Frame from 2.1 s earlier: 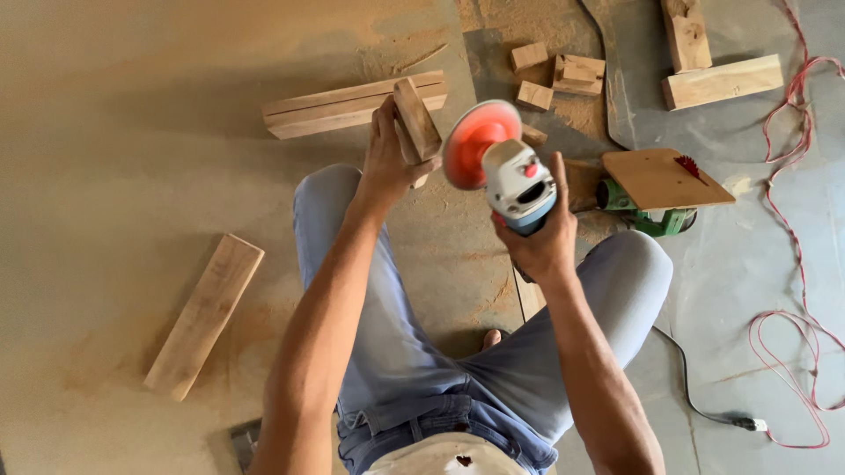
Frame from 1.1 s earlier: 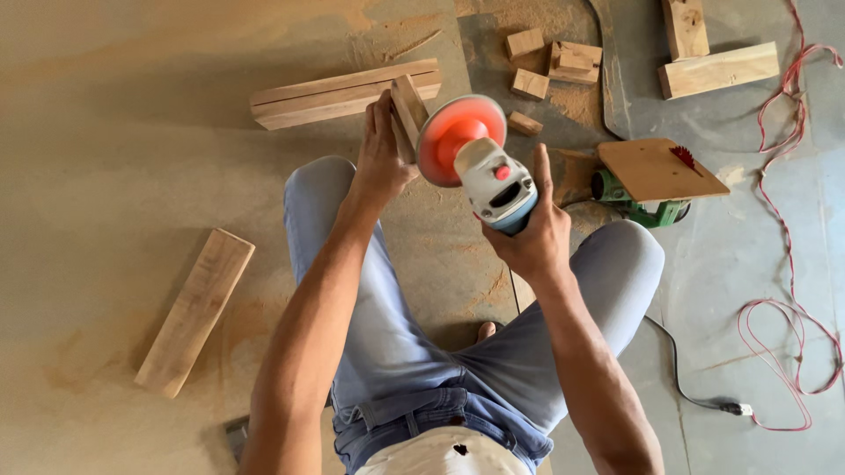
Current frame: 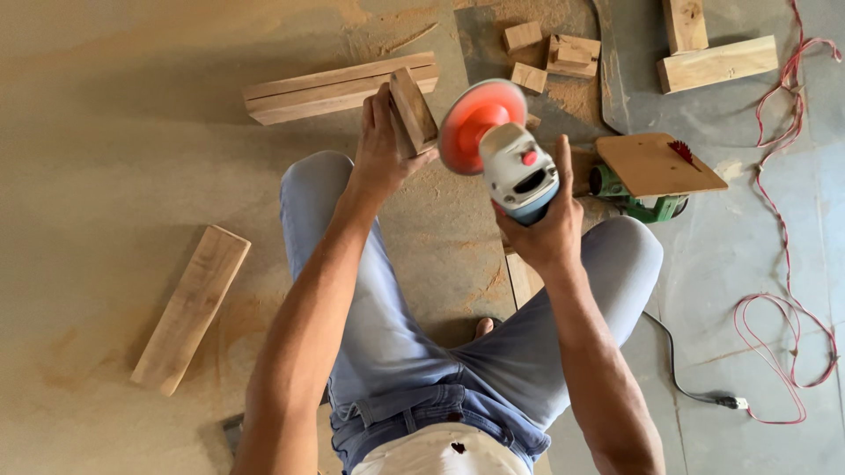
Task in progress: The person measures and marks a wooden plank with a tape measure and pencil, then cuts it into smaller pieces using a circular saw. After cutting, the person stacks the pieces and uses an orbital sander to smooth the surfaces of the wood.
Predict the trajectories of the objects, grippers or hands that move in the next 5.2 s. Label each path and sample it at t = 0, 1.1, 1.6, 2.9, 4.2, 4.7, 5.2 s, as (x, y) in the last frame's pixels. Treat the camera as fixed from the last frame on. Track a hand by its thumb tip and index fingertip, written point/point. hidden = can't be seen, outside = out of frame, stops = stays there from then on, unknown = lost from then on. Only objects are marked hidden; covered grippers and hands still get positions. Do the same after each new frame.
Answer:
angle grinder with orange sanding disc: (518, 178) (559, 181) (565, 181) (537, 175) (567, 187) (537, 188) (531, 177)
short wooden plank: (413, 115) (432, 117) (462, 122) (444, 112) (433, 95) (170, 217) (189, 274)
left hand: (437, 153)/(393, 84) (408, 123)/(401, 91) (442, 78)/(438, 93) (434, 76)/(438, 89) (453, 127)/(407, 59) (183, 227)/(102, 187) (227, 215)/(173, 178)
right hand: (496, 205)/(571, 136) (540, 186)/(567, 160) (546, 187)/(571, 163) (515, 206)/(581, 137) (557, 184)/(568, 170) (526, 188)/(532, 171) (520, 172)/(528, 155)

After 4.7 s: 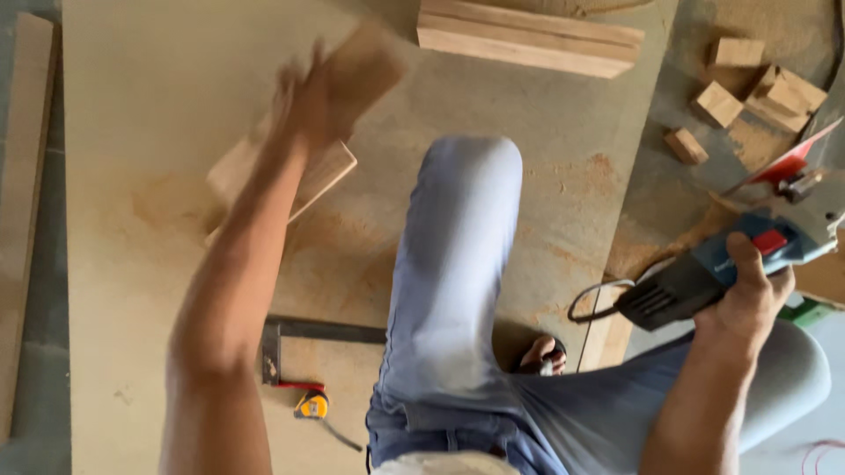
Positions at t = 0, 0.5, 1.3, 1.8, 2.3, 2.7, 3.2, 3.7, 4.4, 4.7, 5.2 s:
angle grinder with orange sanding disc: (746, 247) (748, 231) (798, 205) (797, 202) (796, 209) (817, 208) (828, 211) (836, 220) (831, 222) (814, 211) (804, 206)
short wooden plank: (337, 99) (305, 182) stops
wooden plank with dark streak: (527, 46) (527, 46) (519, 70) (527, 81) (534, 82) (558, 125) (621, 136) (643, 126) (585, 124) (588, 115) (588, 115)
left hand: (326, 104)/(272, 31) (372, 111)/(337, 49) (532, 125)/(536, 68) (518, 106)/(535, 60) (519, 116)/(536, 57) (521, 163)/(535, 101) (588, 183)/(562, 145) (593, 123)/(612, 159) (532, 171)/(536, 114) (554, 178)/(584, 154) (563, 207)/(589, 182)
right hand: (732, 241)/(749, 224) (739, 220)/(756, 203) (794, 196)/(792, 187) (791, 193)/(791, 180) (793, 196)/(787, 188) (816, 198)/(814, 190) (826, 202)/(815, 197) (841, 210)/(832, 204) (839, 209)/(825, 203) (815, 199)/(804, 195) (810, 195)/(797, 190)

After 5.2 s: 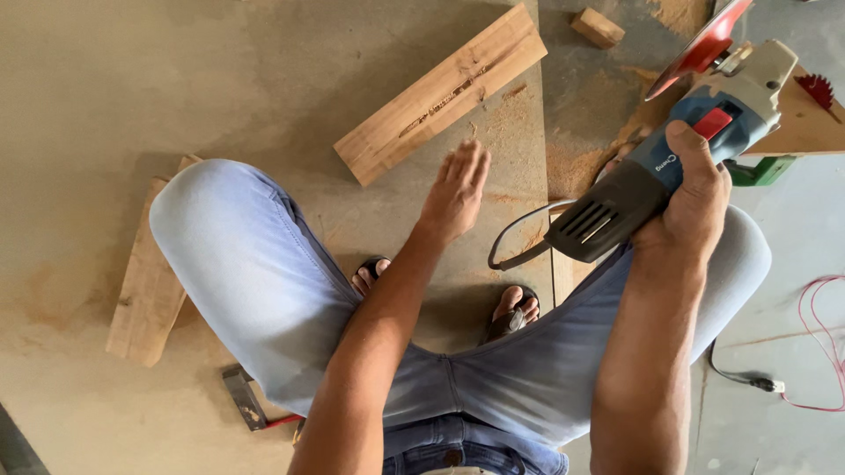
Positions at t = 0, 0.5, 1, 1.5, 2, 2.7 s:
angle grinder with orange sanding disc: (680, 142) (680, 133) (678, 138) (678, 182) (691, 185) (703, 168)
wooden plank with dark streak: (441, 95) (441, 95) (427, 94) (457, 75) (474, 106) (434, 50)
left hand: (470, 183)/(486, 149) (435, 177)/(395, 139) (375, 170)/(323, 119) (389, 75)/outside (467, 105)/(447, 54) (432, 64)/(419, 38)
right hand: (679, 132)/(671, 123) (677, 121)/(669, 115) (683, 121)/(667, 121) (684, 162)/(676, 155) (697, 178)/(687, 153) (710, 156)/(694, 143)

